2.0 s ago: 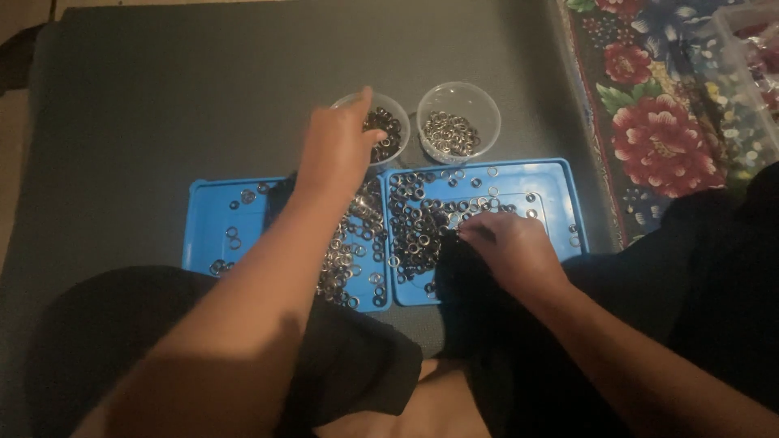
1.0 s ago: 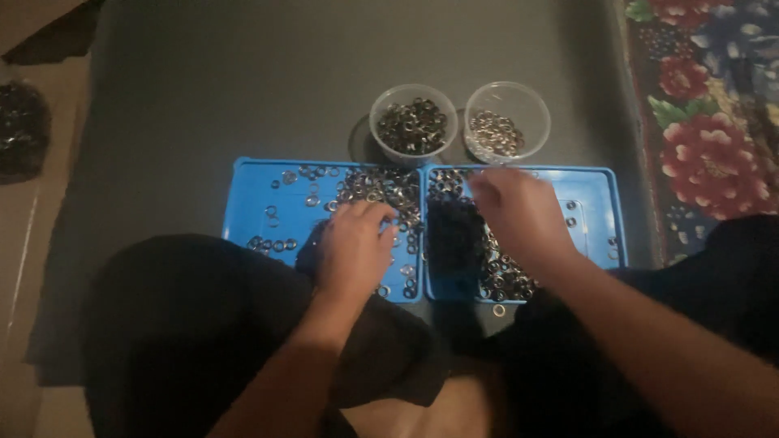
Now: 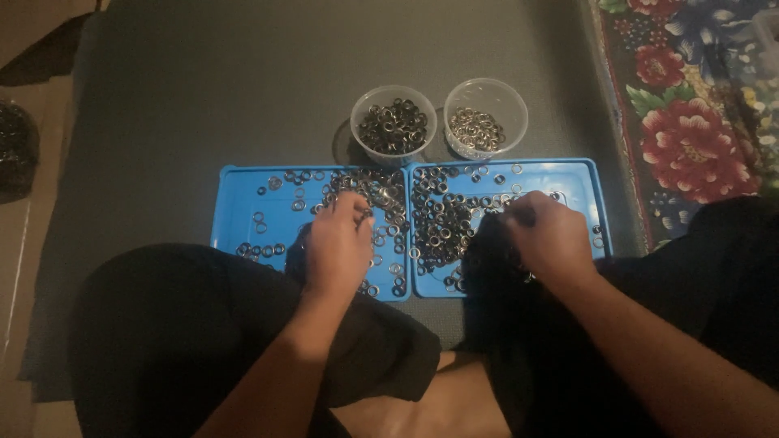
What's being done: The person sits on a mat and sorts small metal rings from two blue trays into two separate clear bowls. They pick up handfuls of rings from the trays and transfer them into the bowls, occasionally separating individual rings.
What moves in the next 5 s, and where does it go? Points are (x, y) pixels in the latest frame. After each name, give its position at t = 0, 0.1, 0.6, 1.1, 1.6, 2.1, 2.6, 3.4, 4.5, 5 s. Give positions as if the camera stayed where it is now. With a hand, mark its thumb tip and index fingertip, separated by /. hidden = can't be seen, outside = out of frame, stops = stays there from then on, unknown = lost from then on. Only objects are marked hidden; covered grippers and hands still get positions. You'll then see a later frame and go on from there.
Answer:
bunch of dark metal rings: (362, 215) (362, 215) (345, 214) (358, 218) (341, 205) (361, 226) (338, 214) (356, 227) hidden hidden
bunch of silver metal rings: (519, 217) (518, 219) (513, 222) (508, 225) (502, 228) hidden hidden (508, 229) (517, 226) (512, 219)
left hand: (368, 222)/(363, 211) (369, 220)/(363, 212) (365, 210)/(348, 210) (371, 224)/(359, 215) (352, 208)/(343, 193) (378, 236)/(364, 221) (350, 207)/(340, 212) (365, 229)/(358, 227) (376, 232)/(364, 235) (369, 227)/(357, 229)
right hand: (513, 226)/(511, 212) (508, 227)/(511, 216) (474, 247)/(460, 231) (494, 237)/(484, 229) (493, 235)/(487, 214) (481, 252)/(478, 235) (493, 243)/(492, 231) (496, 231)/(488, 221) (495, 229)/(500, 220) (509, 214)/(509, 213)

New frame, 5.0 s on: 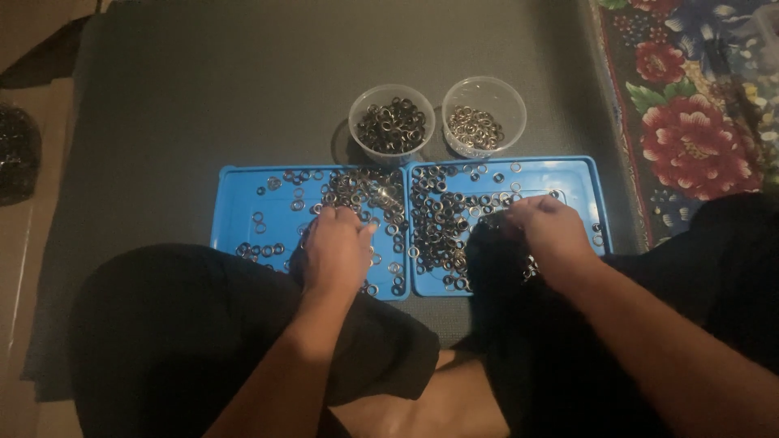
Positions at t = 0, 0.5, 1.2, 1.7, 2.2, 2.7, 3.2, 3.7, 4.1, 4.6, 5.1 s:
bunch of dark metal rings: hidden hidden hidden (350, 222) hidden hidden hidden hidden hidden (364, 229) (355, 221)
bunch of silver metal rings: (511, 219) (512, 222) (514, 226) (515, 225) hidden hidden hidden hidden (515, 208) (519, 215) (493, 225)
left hand: (368, 228)/(356, 230) (355, 214)/(363, 228) (382, 236)/(368, 232) (365, 221)/(361, 216) (369, 220)/(356, 231) (379, 233)/(359, 228) (384, 218)/(361, 234) (358, 208)/(355, 222) (361, 204)/(363, 227) (391, 221)/(376, 230) (366, 225)/(359, 219)
right hand: (508, 214)/(508, 213) (497, 236)/(500, 229) (498, 225)/(508, 224) (501, 225)/(508, 222) (495, 226)/(501, 224) (493, 237)/(492, 231) (508, 224)/(510, 222) (493, 235)/(488, 221) (495, 213)/(505, 206) (504, 217)/(510, 208) (480, 229)/(484, 220)

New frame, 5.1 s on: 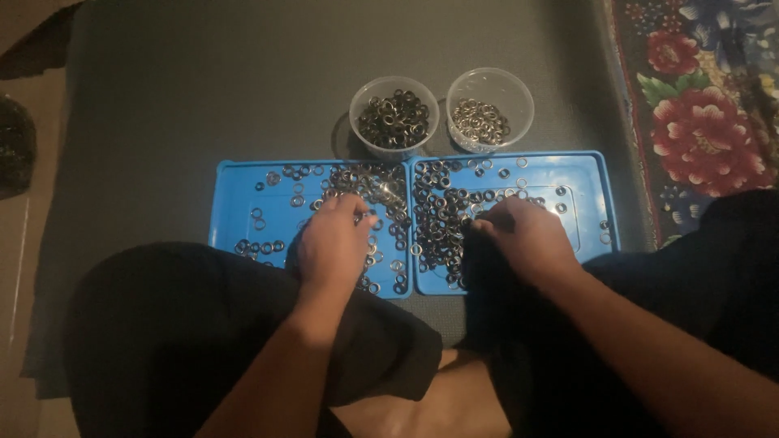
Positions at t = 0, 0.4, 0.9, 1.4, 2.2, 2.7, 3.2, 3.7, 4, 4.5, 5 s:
bunch of dark metal rings: (360, 218) (354, 214) (346, 209) (345, 216) (369, 220) (384, 176) (383, 123) hidden hidden hidden hidden
bunch of silver metal rings: (500, 223) (505, 222) (512, 221) (518, 220) (515, 230) (502, 236) (506, 232) (491, 232) (453, 173) hidden hidden
left hand: (371, 221)/(364, 215) (383, 221)/(369, 205) (356, 210)/(346, 208) (359, 209)/(346, 215) (373, 225)/(371, 214) (396, 182)/(393, 178) (404, 122)/(396, 116) (390, 228)/(383, 224) (388, 237)/(383, 228) (377, 237)/(378, 227) (393, 252)/(393, 242)
right hand: (487, 226)/(492, 217) (492, 238)/(488, 227) (484, 247)/(482, 232) (501, 223)/(503, 218) (506, 238)/(501, 223) (500, 245)/(500, 237) (497, 240)/(491, 229) (491, 242)/(478, 232) (438, 183)/(446, 177) (415, 139)/(411, 128) (488, 263)/(476, 240)

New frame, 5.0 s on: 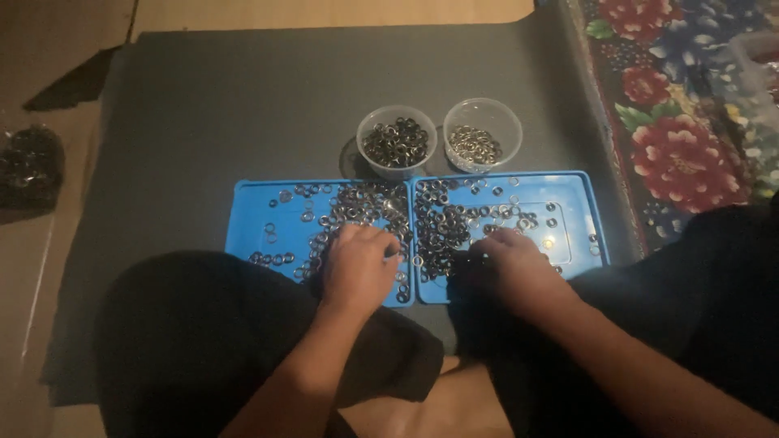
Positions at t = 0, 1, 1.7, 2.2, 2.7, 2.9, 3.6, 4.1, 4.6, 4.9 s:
bunch of dark metal rings: hidden hidden hidden (367, 248) (357, 247) (362, 246) (361, 246) (352, 239) (352, 232) (359, 242)
left hand: (393, 264)/(393, 254) (387, 269)/(379, 246) (380, 277)/(358, 242) (375, 252)/(361, 249) (358, 248)/(359, 247) (369, 250)/(365, 245) (365, 249)/(357, 242) (355, 243)/(347, 242) (357, 233)/(356, 228) (371, 246)/(362, 241)
right hand: (484, 274)/(471, 252) (494, 276)/(479, 252) (511, 275)/(499, 250) (510, 253)/(501, 242) (509, 248)/(502, 236) (508, 259)/(499, 249) (503, 263)/(498, 250) stops

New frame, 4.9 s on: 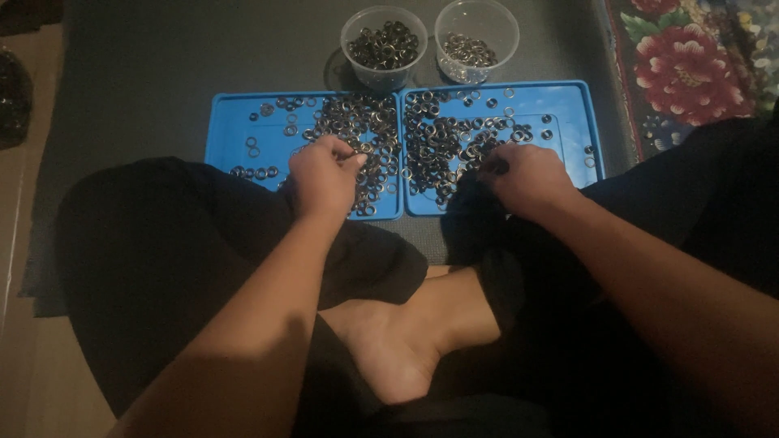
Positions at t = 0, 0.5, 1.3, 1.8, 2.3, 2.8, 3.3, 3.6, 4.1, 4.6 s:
bunch of dark metal rings: (346, 157) (333, 157) (358, 174) (358, 172) (362, 175) (345, 154) (351, 163) (376, 175) (348, 153) (379, 172)
left hand: (358, 160)/(348, 156) (338, 159)/(338, 158) (358, 179)/(354, 173) (364, 180)/(351, 172) (364, 179)/(354, 178) (354, 156)/(346, 156) (362, 167)/(362, 164) (382, 189)/(379, 170) (363, 157)/(358, 150) (382, 184)/(382, 174)

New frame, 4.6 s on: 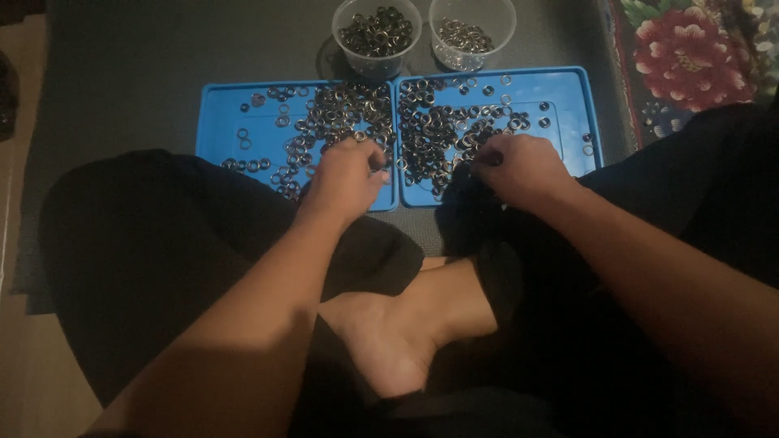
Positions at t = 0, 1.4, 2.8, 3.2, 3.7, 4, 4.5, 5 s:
bunch of dark metal rings: (376, 165) (346, 146) (341, 143) (338, 139) (354, 148) (352, 148) (349, 145) (344, 146)
left hand: (379, 178)/(379, 167) (354, 138)/(350, 147) (359, 144)/(358, 142) (353, 133)/(353, 147) (368, 155)/(360, 141) (363, 150)/(352, 146) (344, 138)/(359, 142) (357, 147)/(352, 150)
right hand: (481, 172)/(479, 161) (494, 153)/(495, 149) (492, 176)/(490, 172) (490, 178)/(490, 169) (477, 151)/(493, 154) (474, 167)/(490, 160) (483, 171)/(483, 163) (482, 168)/(482, 163)

